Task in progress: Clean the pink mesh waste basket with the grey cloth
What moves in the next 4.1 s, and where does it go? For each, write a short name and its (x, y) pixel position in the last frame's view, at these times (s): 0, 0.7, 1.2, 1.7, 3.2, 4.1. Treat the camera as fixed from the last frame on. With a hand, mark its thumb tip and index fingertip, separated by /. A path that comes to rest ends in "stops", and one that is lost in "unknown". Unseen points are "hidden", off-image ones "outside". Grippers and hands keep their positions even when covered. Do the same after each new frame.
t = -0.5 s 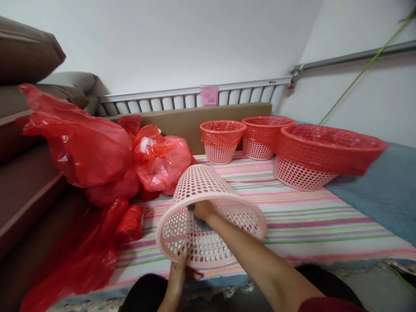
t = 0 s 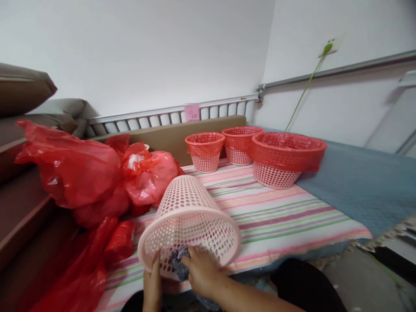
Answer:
pink mesh waste basket: (188, 227) (200, 223) stops
grey cloth: (181, 264) (193, 222) (186, 254) (185, 225) hidden (186, 267)
left hand: (162, 248)/(163, 247) (181, 253)/(178, 251) (183, 252)/(178, 251) (181, 252)/(182, 255) (181, 253)/(177, 248) (178, 252)/(183, 255)
right hand: (193, 273)/(186, 266) (188, 200)/(186, 193) (194, 266)/(188, 254) (190, 225)/(186, 222) unknown

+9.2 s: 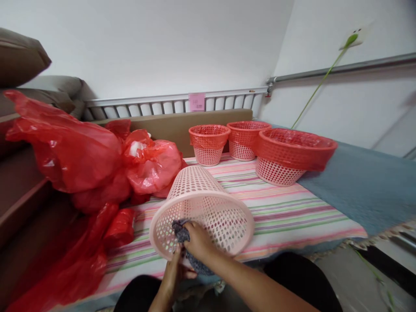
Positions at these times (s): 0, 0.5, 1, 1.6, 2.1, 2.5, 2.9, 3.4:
pink mesh waste basket: (199, 216) (203, 214) (199, 216) (190, 219) (190, 217) (193, 220) (195, 221) (192, 224)
grey cloth: (184, 237) (193, 216) (187, 231) (185, 240) (187, 256) (187, 262) (188, 260) (182, 256)
right hand: (189, 239)/(184, 225) (184, 194)/(184, 186) (190, 232)/(186, 222) (194, 247)/(188, 237) (192, 271)/(188, 252) (197, 268)/(189, 256) (199, 265)/(190, 255) (193, 257)/(184, 248)

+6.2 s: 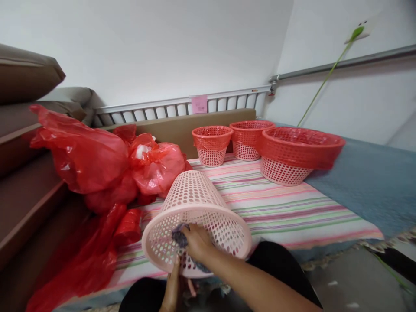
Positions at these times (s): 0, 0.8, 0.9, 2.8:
grey cloth: (183, 238) (183, 232) (185, 237) (190, 243)
left hand: (179, 255)/(193, 259) (183, 251)/(194, 252) (182, 251)/(194, 255) (174, 244)/(183, 246)
right hand: (188, 245)/(183, 234) (190, 233)/(185, 225) (192, 239)/(186, 230) (187, 245)/(183, 234)

